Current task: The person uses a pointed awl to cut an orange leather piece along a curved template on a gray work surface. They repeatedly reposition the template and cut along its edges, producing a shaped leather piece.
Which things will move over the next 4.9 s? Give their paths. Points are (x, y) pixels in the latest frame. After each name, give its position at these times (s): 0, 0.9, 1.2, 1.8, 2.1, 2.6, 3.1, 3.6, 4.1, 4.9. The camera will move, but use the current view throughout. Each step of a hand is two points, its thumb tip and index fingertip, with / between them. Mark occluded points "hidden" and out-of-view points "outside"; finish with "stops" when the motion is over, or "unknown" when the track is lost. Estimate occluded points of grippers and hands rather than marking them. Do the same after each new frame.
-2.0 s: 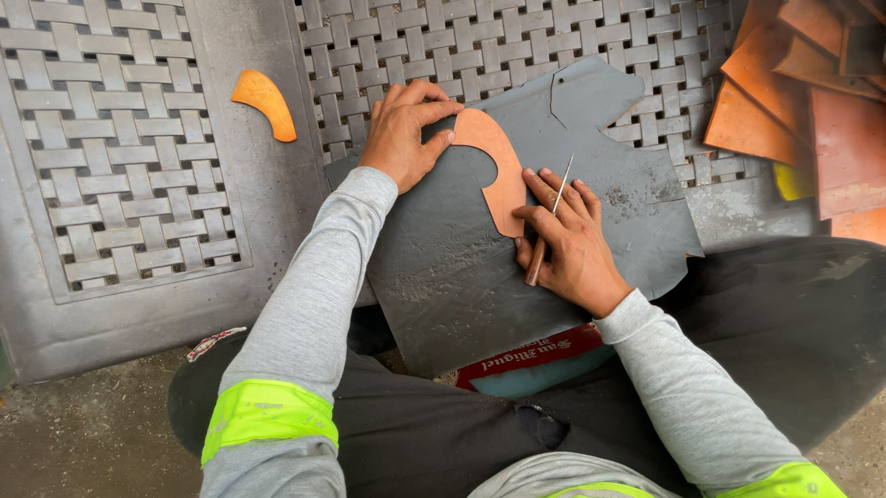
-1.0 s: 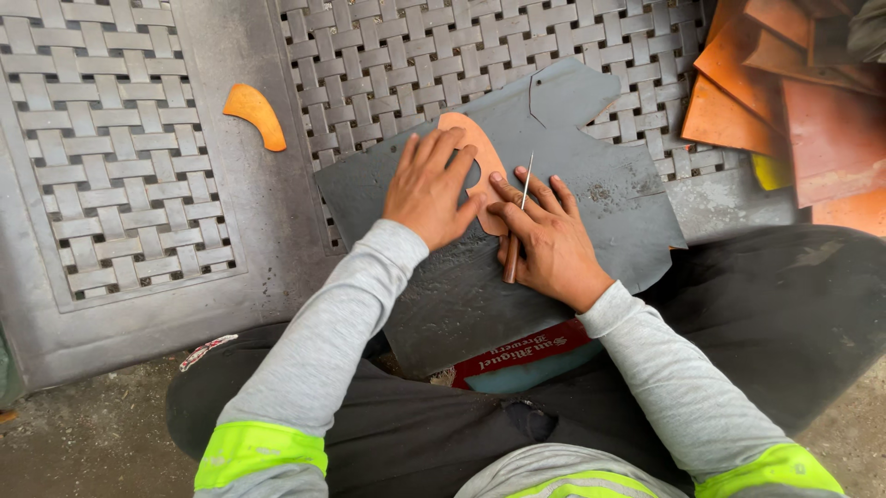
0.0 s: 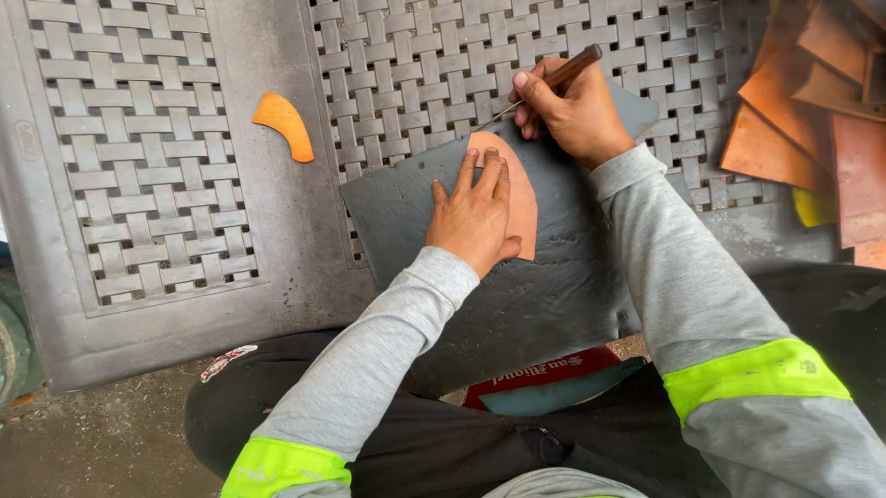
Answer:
wooden-handled awl: (547, 83) (543, 86) (571, 112) (602, 237) (583, 322) (507, 316) (495, 314) (492, 313) (490, 308) (665, 305)
orange curved template with notch: (515, 191) (516, 190) (516, 194) (515, 198) (519, 201) (527, 209) (532, 212) (529, 216) (531, 212) (529, 207)
right hand: (517, 75)/(517, 97) (509, 82)/(516, 102) (540, 100)/(541, 120) (578, 209)/(566, 226) (561, 292)/(561, 310) (500, 321)/(499, 302) (489, 300)/(491, 275) (486, 295)/(488, 277) (482, 295)/(482, 271) (627, 273)/(618, 268)

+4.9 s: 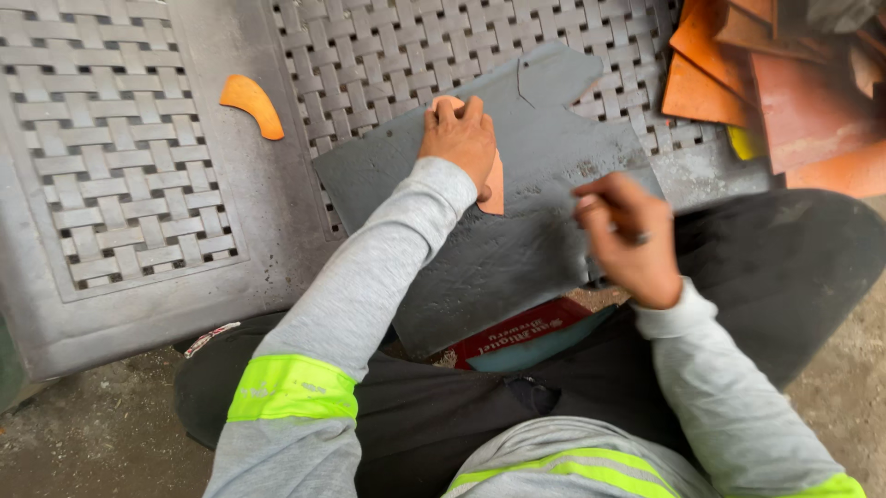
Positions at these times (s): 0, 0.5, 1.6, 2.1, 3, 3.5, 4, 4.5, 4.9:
wooden-handled awl: (622, 221) (541, 79) (493, 78) (495, 93) (522, 125) (514, 124) (514, 124) (512, 136) (554, 20)
orange curved template with notch: (493, 163) (487, 139) stops
left hand: (479, 197)/(475, 130) (487, 196)/(469, 116) (489, 197)/(454, 106) (488, 196)/(454, 106) (491, 196)/(445, 93) (493, 197)/(447, 95) (493, 198)/(448, 97) (492, 196)/(447, 96) (489, 198)/(459, 126)
right hand: (586, 197)/(578, 195) (512, 80)/(519, 94) (477, 92)/(493, 96) (467, 112)/(470, 104) (508, 130)/(498, 120) (499, 130)/(489, 118) (499, 131)/(488, 119) (498, 139)/(493, 131) (522, 32)/(519, 21)

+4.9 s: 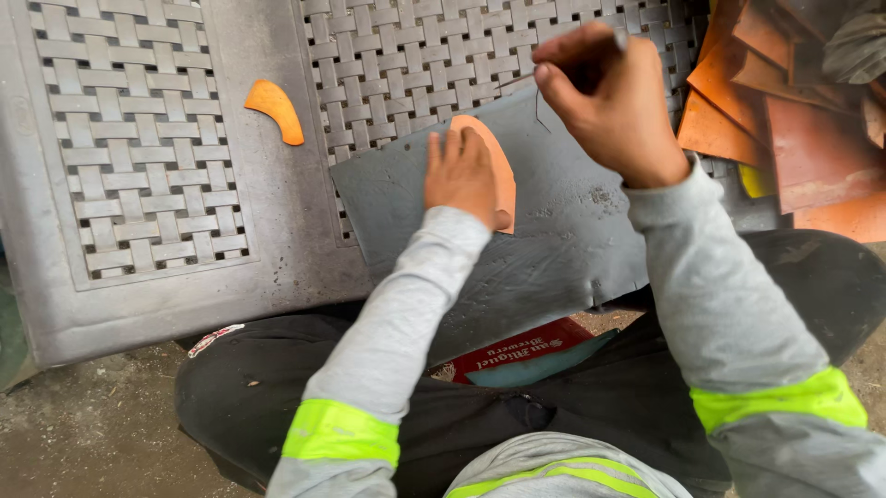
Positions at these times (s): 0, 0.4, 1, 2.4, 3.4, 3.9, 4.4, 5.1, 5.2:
wooden-handled awl: (581, 62) (459, 49) (451, 57) (609, 198) (611, 213) (551, 220) stops
orange curved template with notch: (498, 169) (470, 129) (466, 132) (359, 180) (491, 212) (512, 169) (518, 165) stops
dark gray sheet: (507, 221) (507, 221) (507, 221) (491, 224) (496, 239) (485, 233) (490, 227) stops
left hand: (498, 222)/(474, 147) (520, 162)/(494, 126) (521, 168)/(500, 146) (374, 236)/(361, 209) (453, 194)/(466, 191) (449, 131)/(475, 107) (453, 130)/(494, 103) (480, 127)/(497, 103) (481, 126)/(499, 102)
right hand: (547, 72)/(545, 60) (441, 63)/(456, 68) (446, 82)/(455, 78) (602, 194)/(608, 175) (591, 201)/(585, 182) (522, 245)/(530, 208) (516, 240)/(530, 205) stops

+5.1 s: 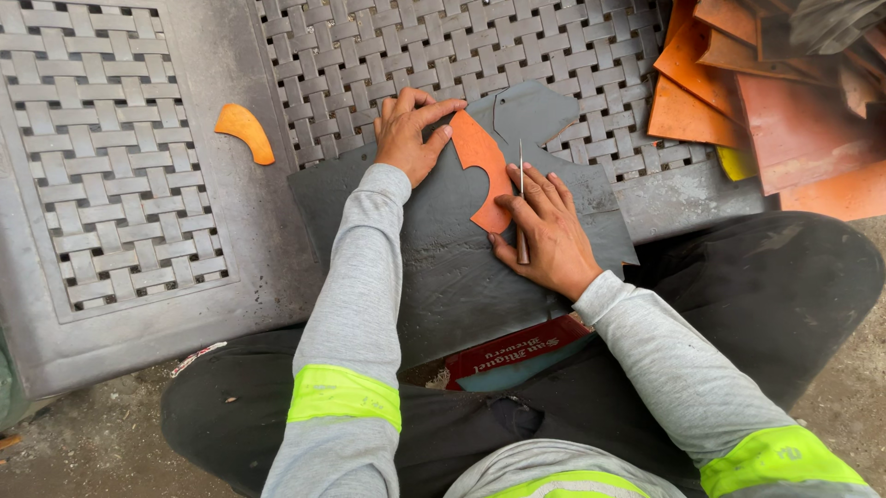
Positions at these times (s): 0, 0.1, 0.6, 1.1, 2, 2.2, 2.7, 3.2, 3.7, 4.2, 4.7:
wooden-handled awl: (522, 212) (522, 212) (522, 212) (523, 211) (523, 211) (523, 212) (522, 212) (518, 213) (518, 211) (572, 146) (536, 115)
left hand: (448, 133)/(462, 108) (450, 132)/(464, 107) (450, 133)/(462, 106) (450, 132)/(462, 107) (449, 133)/(458, 106) (449, 132)/(458, 106) (449, 134)/(458, 107) (468, 182)/(468, 141) (489, 210)/(472, 134) (497, 226)/(474, 143) (496, 232)/(473, 151)
right hand: (494, 238)/(501, 203) (494, 237)/(501, 203) (494, 237)/(502, 203) (493, 236)/(502, 202) (493, 235)/(502, 203) (493, 235)/(502, 203) (492, 236)/(502, 204) (491, 234)/(501, 205) (491, 233)/(500, 203) (557, 138)/(554, 119) (515, 98)/(509, 109)

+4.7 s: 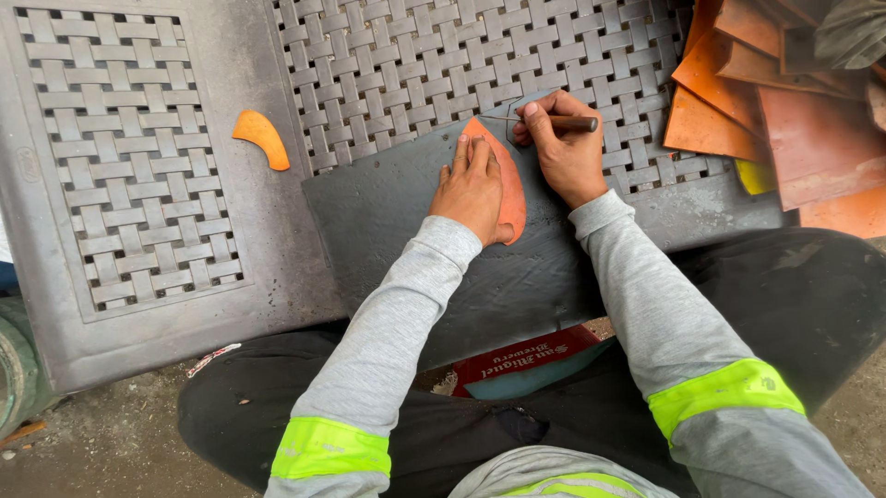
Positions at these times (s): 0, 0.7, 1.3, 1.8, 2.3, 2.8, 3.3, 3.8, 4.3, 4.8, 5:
wooden-handled awl: (550, 122) (541, 125) (569, 168) (545, 300) (527, 299) (521, 302) (624, 236) (538, 159) (531, 148) (497, 164) (567, 152)
right hand: (529, 104)/(523, 115) (518, 109)/(515, 119) (541, 154)/(547, 169) (529, 270)/(537, 285) (509, 288)/(506, 276) (505, 290)/(506, 284) (591, 232)/(589, 221) (510, 165)/(513, 183) (507, 160)/(523, 178) (478, 180)/(481, 168) (535, 156)/(525, 157)

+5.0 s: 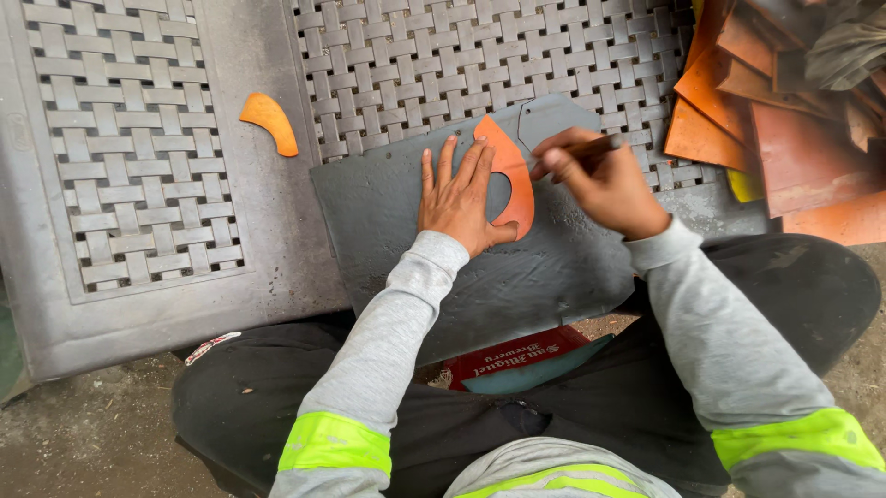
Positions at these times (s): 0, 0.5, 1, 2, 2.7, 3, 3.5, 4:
wooden-handled awl: (577, 152) (490, 78) (462, 99) (534, 38) (632, 220) (618, 227) (587, 239) (599, 219)
orange curved template with notch: (514, 172) (492, 161) (493, 173) (499, 166) (499, 173) (390, 196) (353, 194) (356, 195)
dark gray sheet: (482, 232) (482, 232) (482, 232) (482, 232) (482, 232) (474, 235) (447, 238) (450, 240)
left hand: (510, 237)/(487, 146) (532, 165)/(500, 137) (550, 177)/(519, 148) (532, 178)/(507, 149) (520, 237)/(504, 212) (402, 259)/(388, 230) (369, 256)/(350, 229) (372, 254)/(350, 225)
right hand: (547, 154)/(537, 155) (473, 91)/(487, 86) (451, 117)/(476, 108) (522, 9)/(536, 24) (617, 205)/(617, 194) (609, 214)/(612, 201) (578, 237)/(574, 223) (588, 209)/(580, 198)

